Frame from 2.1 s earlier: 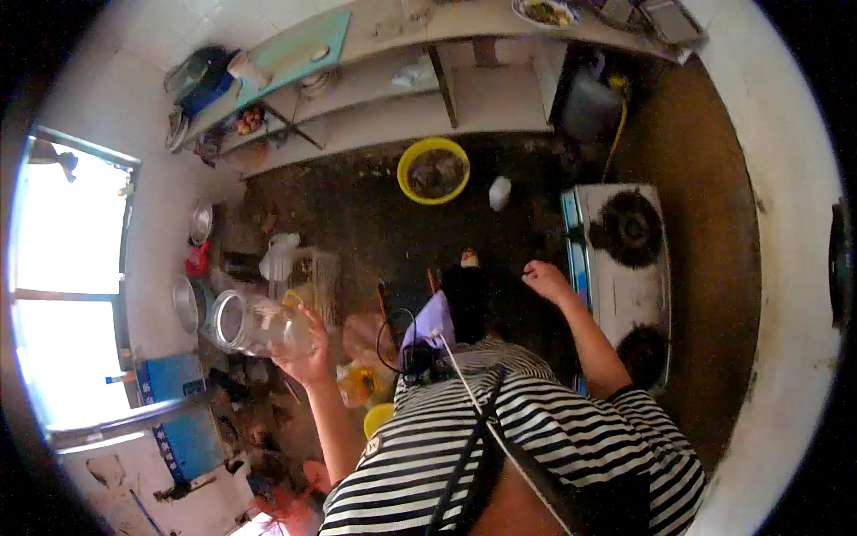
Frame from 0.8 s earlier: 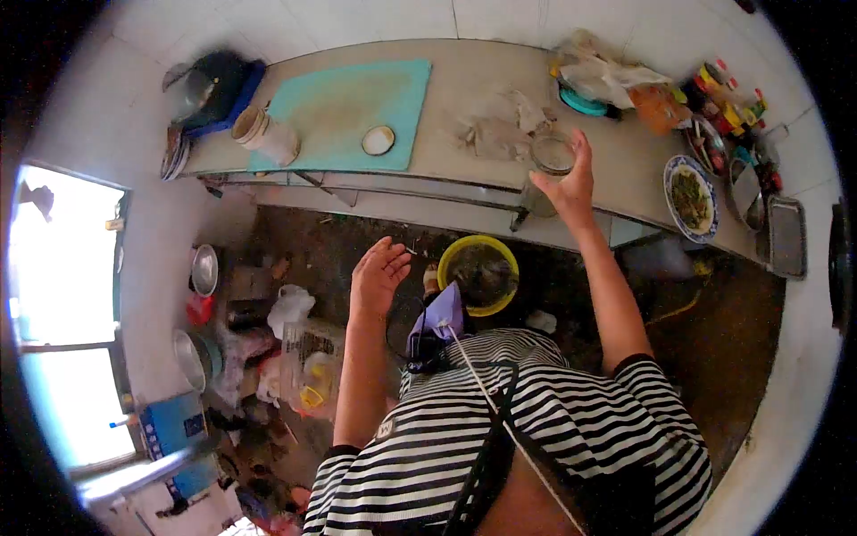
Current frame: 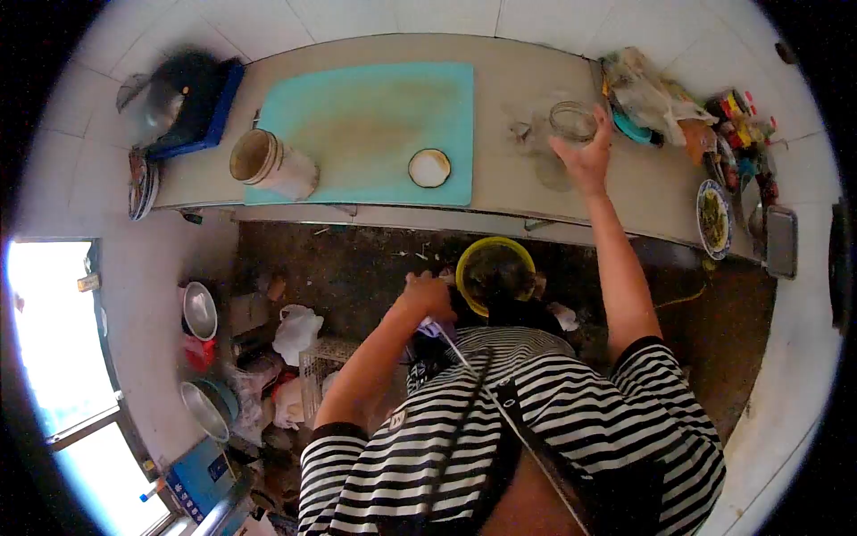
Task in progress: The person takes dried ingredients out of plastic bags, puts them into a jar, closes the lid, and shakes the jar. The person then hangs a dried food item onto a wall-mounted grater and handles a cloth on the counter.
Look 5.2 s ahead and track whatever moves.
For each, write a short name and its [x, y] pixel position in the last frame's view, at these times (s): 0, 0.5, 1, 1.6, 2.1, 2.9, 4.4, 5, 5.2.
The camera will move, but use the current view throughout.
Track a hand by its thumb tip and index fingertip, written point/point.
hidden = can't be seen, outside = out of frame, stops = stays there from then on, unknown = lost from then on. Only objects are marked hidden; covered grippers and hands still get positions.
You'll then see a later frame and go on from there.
plastic bag of bay leaves: [635, 86] [635, 86] [635, 86] [647, 68] [715, 90] [613, 179] [619, 204] [627, 200] [631, 203]
plastic bag of dark spice: [669, 103] [669, 103] [669, 103] [668, 97] [740, 135] [681, 214] [694, 195] stops
crumpled white cloth: hidden hidden hidden hidden hidden hidden [622, 189] [626, 170] [633, 176]
left hand: [446, 313]/[437, 301] [453, 378]/[444, 370] [445, 372]/[439, 366] [512, 239]/[507, 226] [657, 206]/[655, 189] [621, 230]/[635, 226] [606, 218]/[614, 205] [612, 206]/[623, 183] [617, 198]/[628, 175]
right hand: [554, 137]/[598, 106] [574, 165]/[605, 129] [646, 138]/[668, 117] [696, 51]/[694, 51] [779, 65]/[772, 62] [678, 241]/[679, 224] [645, 200]/[643, 192] [641, 181]/[645, 176] [653, 185]/[654, 181]

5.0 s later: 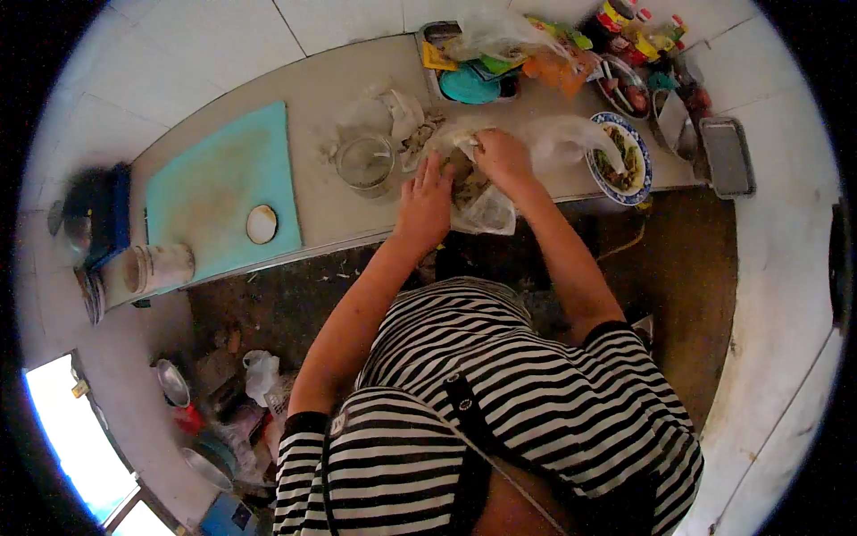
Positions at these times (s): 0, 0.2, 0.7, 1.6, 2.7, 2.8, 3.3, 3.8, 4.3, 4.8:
crumpled white cloth: [467, 143] [475, 149] [484, 83] stops
handful of dried bay leaves: hidden hidden hidden hidden hidden [461, 172] [420, 138] [364, 169] stops
left hand: [438, 199]/[445, 167] [441, 188]/[447, 156] [440, 194]/[446, 162] [435, 203]/[440, 163] [432, 194]/[437, 152] [427, 195]/[433, 158] [382, 202]/[348, 164] [380, 185]/[332, 148] [376, 181]/[335, 144] [376, 186]/[338, 142]
right hand: [474, 154]/[480, 145] [486, 155]/[490, 148] [499, 90]/[500, 76] [477, 199]/[453, 164] [474, 177]/[462, 167] [480, 176]/[461, 161] [431, 143]/[407, 125] [370, 169]/[356, 157] [353, 152]/[345, 131] [435, 157]/[432, 140]

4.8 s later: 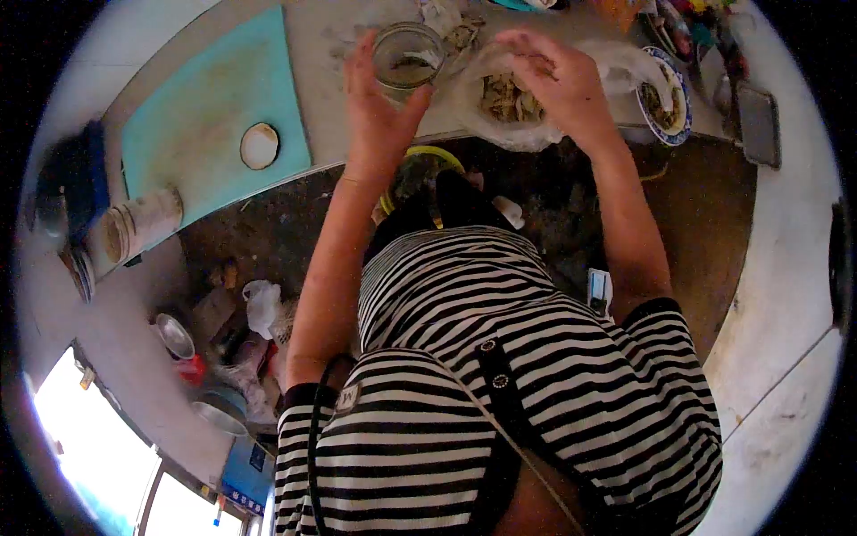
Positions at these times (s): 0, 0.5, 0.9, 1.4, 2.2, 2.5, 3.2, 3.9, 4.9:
plastic bag of bay leaves: [509, 100] [509, 100] [509, 97] [540, 99] stops
plastic bag of dark spice: [621, 70] [621, 70] [631, 43] [649, 21] [503, 121] [462, 210] [361, 236] [343, 226] [370, 178]
left hand: [425, 90]/[377, 32] [549, 144]/[579, 130] [504, 104]/[514, 84] [622, 82]/[635, 51] [445, 156]/[354, 63] [402, 188]/[390, 141] [239, 231]/[266, 189] [217, 217]/[249, 169] [245, 168]/[282, 127]
right hand: [512, 61]/[506, 41] [623, 102]/[628, 103] [630, 55]/[633, 56] [659, 41]/[651, 26] [567, 106]/[552, 70] [505, 116]/[476, 70] [406, 155]/[378, 127] [394, 159]/[368, 127] [400, 138]/[364, 120]

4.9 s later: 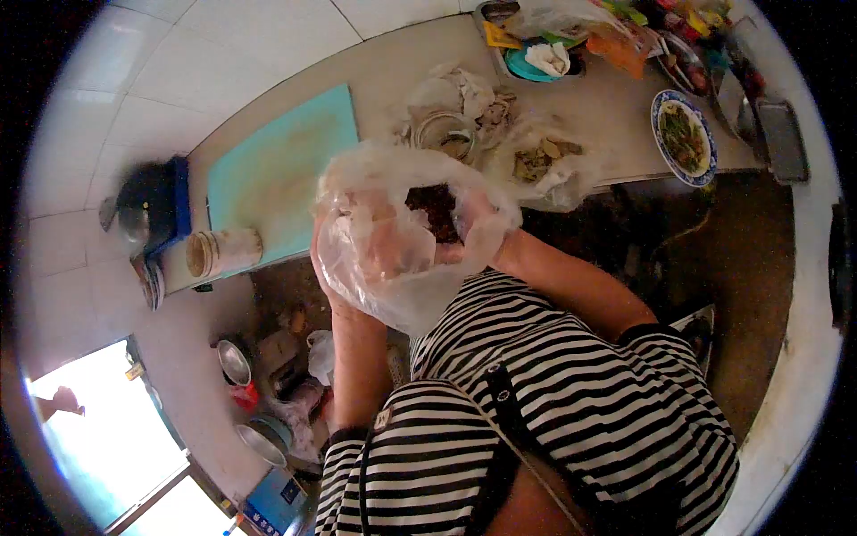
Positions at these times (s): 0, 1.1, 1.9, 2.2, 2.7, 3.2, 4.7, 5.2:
plastic bag of dark spice: [412, 230] [462, 87] [483, 83] [506, 77] [451, 92] [423, 109] [436, 114] [426, 108]
left hand: [323, 214]/[348, 189] [404, 151]/[388, 122] [457, 133]/[463, 119] [506, 148]/[511, 139] [421, 127]/[419, 119] [404, 140]/[398, 127] [382, 135]/[380, 118] [379, 132]/[380, 117]
right hand: [433, 201]/[410, 188] [541, 52]/[505, 42] [534, 48]/[503, 41] [551, 49]/[524, 37] [485, 60]/[454, 59] [423, 93]/[419, 88] [454, 81]/[433, 71] [435, 139]/[429, 121]

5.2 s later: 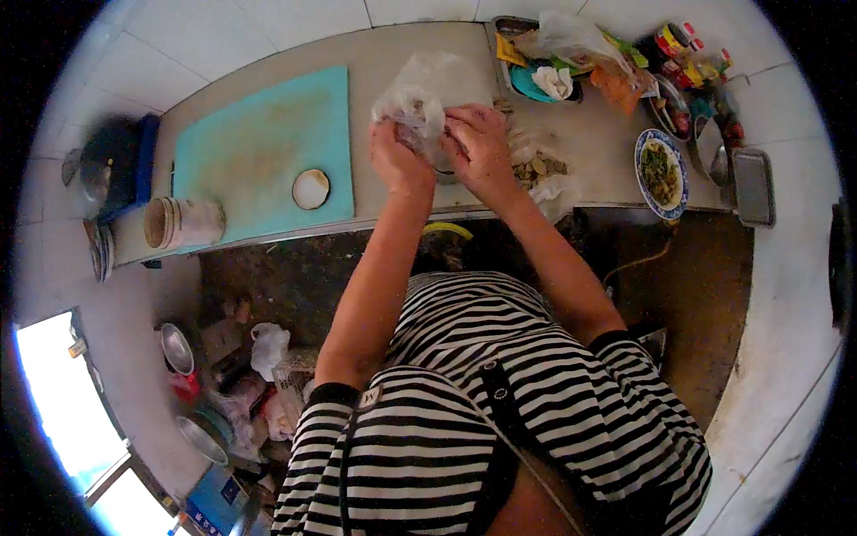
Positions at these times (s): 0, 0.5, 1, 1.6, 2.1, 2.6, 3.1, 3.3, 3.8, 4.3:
plastic bag of dark spice: [428, 105] [456, 90] [456, 89] [453, 116] [234, 321] [303, 368] [314, 379] [363, 321] stops
left hand: [391, 116]/[394, 102] [443, 100]/[449, 94] [421, 85]/[435, 79] [430, 165]/[427, 128] [221, 321]/[210, 307] [307, 391]/[304, 391] [304, 410]/[304, 413] [288, 376]/[286, 376] [385, 228]/[404, 225] [374, 225]/[385, 224]
right hand: [449, 135]/[449, 115] [481, 120]/[481, 98] [517, 86]/[516, 77] [523, 135]/[518, 124] [519, 131]/[511, 120] [467, 206]/[467, 200] [426, 209]/[422, 198] [411, 195]/[407, 185] [405, 193]/[408, 187] [394, 172]/[393, 156]

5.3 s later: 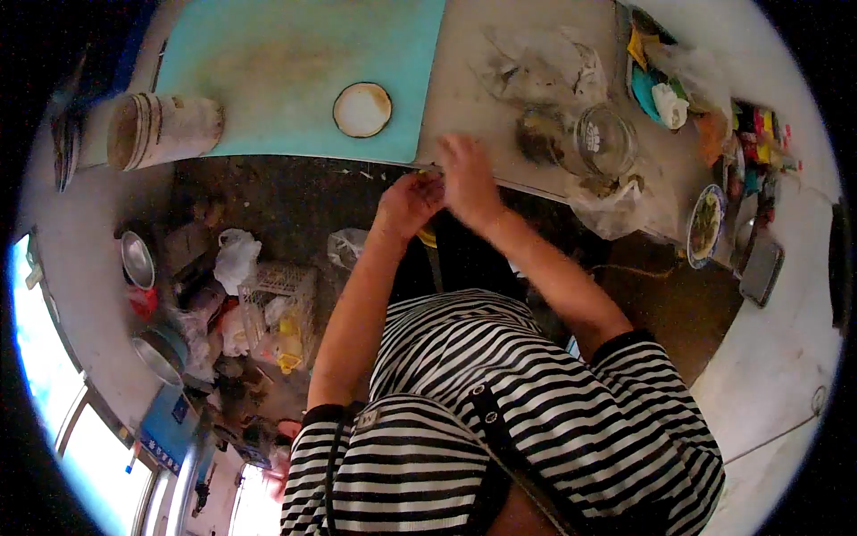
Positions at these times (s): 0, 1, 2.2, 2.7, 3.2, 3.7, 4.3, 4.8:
plastic bag of bay leaves: [616, 197] [616, 197] [630, 171] [643, 186] [632, 177] [639, 179] [651, 195] [676, 202]
handful of dried bay leaves: hidden hidden hidden hidden hidden [640, 163] [676, 187] [710, 193]
left hand: [425, 182]/[436, 182] [447, 248]/[446, 234] [630, 195]/[649, 170] [613, 171]/[620, 146] [624, 175]/[626, 143] [626, 171]/[625, 139] [626, 184]/[648, 155] [602, 199]/[627, 158]
right hand: [447, 170]/[433, 152] [599, 217]/[608, 208] [604, 169]/[619, 149] [649, 232]/[645, 214] [621, 172]/[632, 155] [647, 173]/[647, 157] [668, 191]/[671, 174] [705, 194]/[711, 172]

